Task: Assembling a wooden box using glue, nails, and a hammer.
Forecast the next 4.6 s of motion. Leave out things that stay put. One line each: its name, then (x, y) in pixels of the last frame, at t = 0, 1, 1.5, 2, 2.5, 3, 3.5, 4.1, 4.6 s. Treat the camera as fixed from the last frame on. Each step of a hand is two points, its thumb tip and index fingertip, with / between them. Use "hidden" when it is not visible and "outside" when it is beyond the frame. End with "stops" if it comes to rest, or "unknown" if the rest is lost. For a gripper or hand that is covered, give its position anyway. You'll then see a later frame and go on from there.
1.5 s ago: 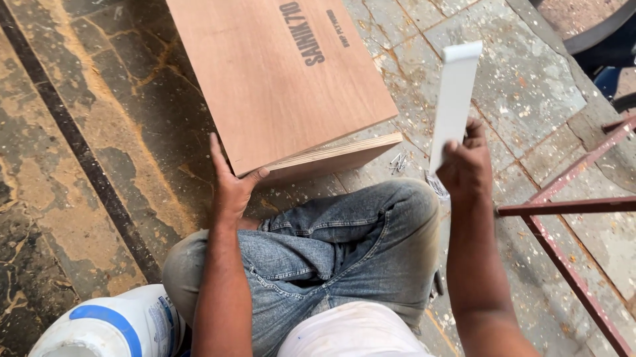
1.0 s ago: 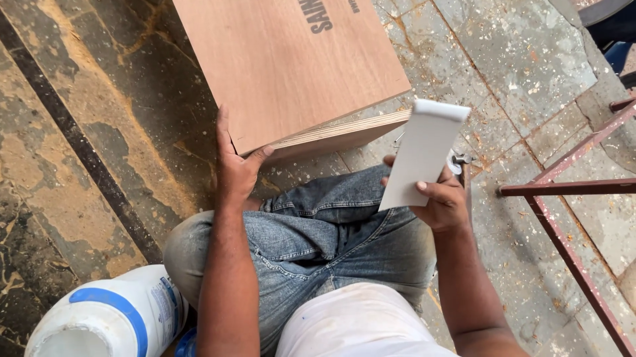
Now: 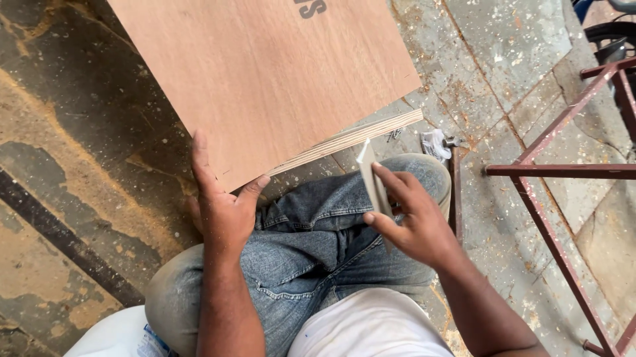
grey rectangular glue spreader: (374, 183) (357, 181) (396, 174) (404, 171) (420, 169) (424, 164) (437, 181) (421, 190) (428, 174)
large plywood panel with printed logo: (270, 64) (271, 68) (272, 65) (266, 64) (262, 66) (263, 68) (273, 60) (280, 52) (277, 59)
smaller plain plywood panel: (343, 142) (343, 142) (343, 142) (343, 142) (343, 142) (343, 142) (343, 142) (335, 143) (336, 162)
left hand: (267, 179)/(197, 134) (270, 178)/(201, 133) (271, 178)/(203, 134) (268, 177)/(200, 133) (267, 180)/(200, 138) (269, 181)/(204, 138) (269, 170)/(179, 136) (259, 169)/(250, 150) (253, 163)/(248, 150)
right hand: (365, 216)/(375, 163) (337, 197)/(355, 158) (376, 183)/(393, 149) (383, 181)/(402, 146) (399, 179)/(418, 146) (400, 176)/(418, 141) (422, 197)/(429, 162) (429, 194)/(406, 161) (444, 182)/(424, 147)

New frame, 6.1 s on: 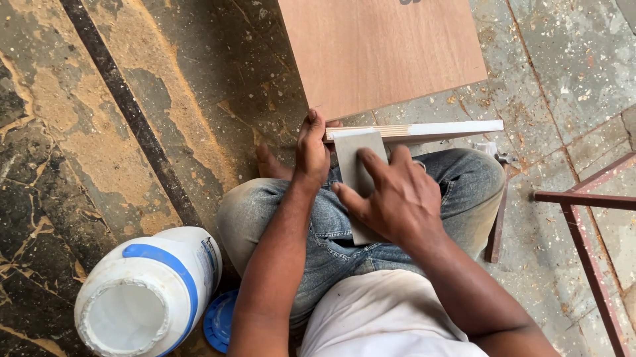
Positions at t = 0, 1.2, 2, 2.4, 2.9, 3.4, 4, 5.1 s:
grey rectangular glue spreader: (363, 183) (380, 185) (427, 185) (435, 178) (417, 191) (423, 196) outside outside
smaller plain plywood panel: (412, 133) (412, 135) (415, 135) (415, 135) (417, 133) (418, 134) (427, 156) (384, 144)
left hand: (311, 112)/(326, 110) (307, 112)/(325, 116) (311, 113)/(327, 116) (308, 113)/(325, 115) (310, 113)/(324, 111) (312, 109)/(327, 109) (292, 140)/(312, 124) (276, 116)/(294, 120)
right hand: (336, 189)/(363, 156) (347, 187)/(372, 155) (390, 183)/(413, 157) (394, 176)/(419, 148) (376, 195)/(403, 164) (383, 198)/(407, 162) (262, 270)/(233, 220) (478, 81)/(463, 83)

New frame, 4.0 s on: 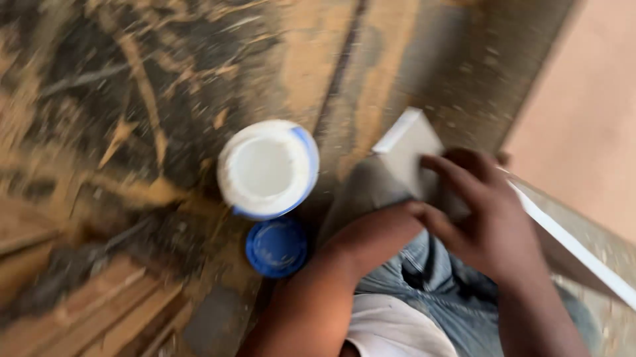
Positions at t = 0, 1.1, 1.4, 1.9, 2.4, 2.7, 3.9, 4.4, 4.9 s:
grey rectangular glue spreader: (422, 169) (320, 172) stops
large plywood panel with printed logo: (591, 124) (591, 124) (579, 102) (588, 102) (594, 117) (603, 119) (594, 116) (634, 117) outside
smaller plain plywood panel: (571, 248) (518, 213) (521, 216) (520, 226) (516, 221) (517, 214) (524, 203) (552, 206) (558, 213)
left hand: (457, 151)/(491, 150) (450, 126)/(458, 140) (448, 130)/(455, 142) (457, 149)/(457, 157) (452, 182)/(461, 158) (454, 176)/(455, 161) (463, 168)/(454, 148) (463, 159)/(459, 157) (471, 162)/(461, 160)
right hand: (414, 210)/(431, 159) outside/(621, 226) (631, 218)/(608, 213) (635, 204)/(604, 203) outside/(634, 202) outside outside/(635, 200) outside outside/(628, 208)

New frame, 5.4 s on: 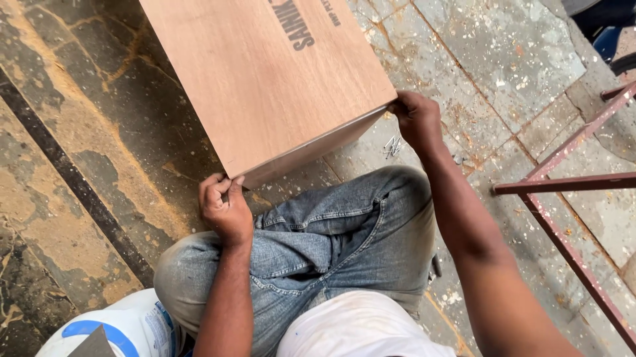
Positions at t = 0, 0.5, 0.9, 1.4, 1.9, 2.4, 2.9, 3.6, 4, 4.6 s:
large plywood panel with printed logo: (266, 64) (268, 67) (272, 70) (296, 69) stops
smaller plain plywood panel: (313, 151) (314, 152) (314, 151) (324, 150) (328, 146) stops
claw hammer with wooden handle: (459, 161) (459, 161) (459, 161) (459, 161) (459, 161) (459, 161) (457, 199) (492, 181) (523, 144) (488, 109)
small steel nail: hidden hidden hidden hidden (401, 144) (398, 197) (244, 173) (388, 89) (387, 95) (392, 93)
left hand: (240, 176)/(230, 186) (239, 178)/(229, 182) (240, 178)/(229, 185) (229, 186)/(219, 190) (224, 196)/(210, 196) (396, 202)/(395, 191) (241, 173)/(241, 163) (388, 93)/(388, 91) (387, 99)/(386, 97) (387, 95)/(390, 93)
right hand: (389, 104)/(389, 95) (392, 105)/(390, 102) (394, 104)/(392, 103) (394, 116)/(395, 108) (407, 148)/(403, 147) (404, 206)/(407, 200) (447, 216)/(465, 217) (469, 210)/(475, 212) (496, 197)/(500, 186) (486, 180)/(507, 137)

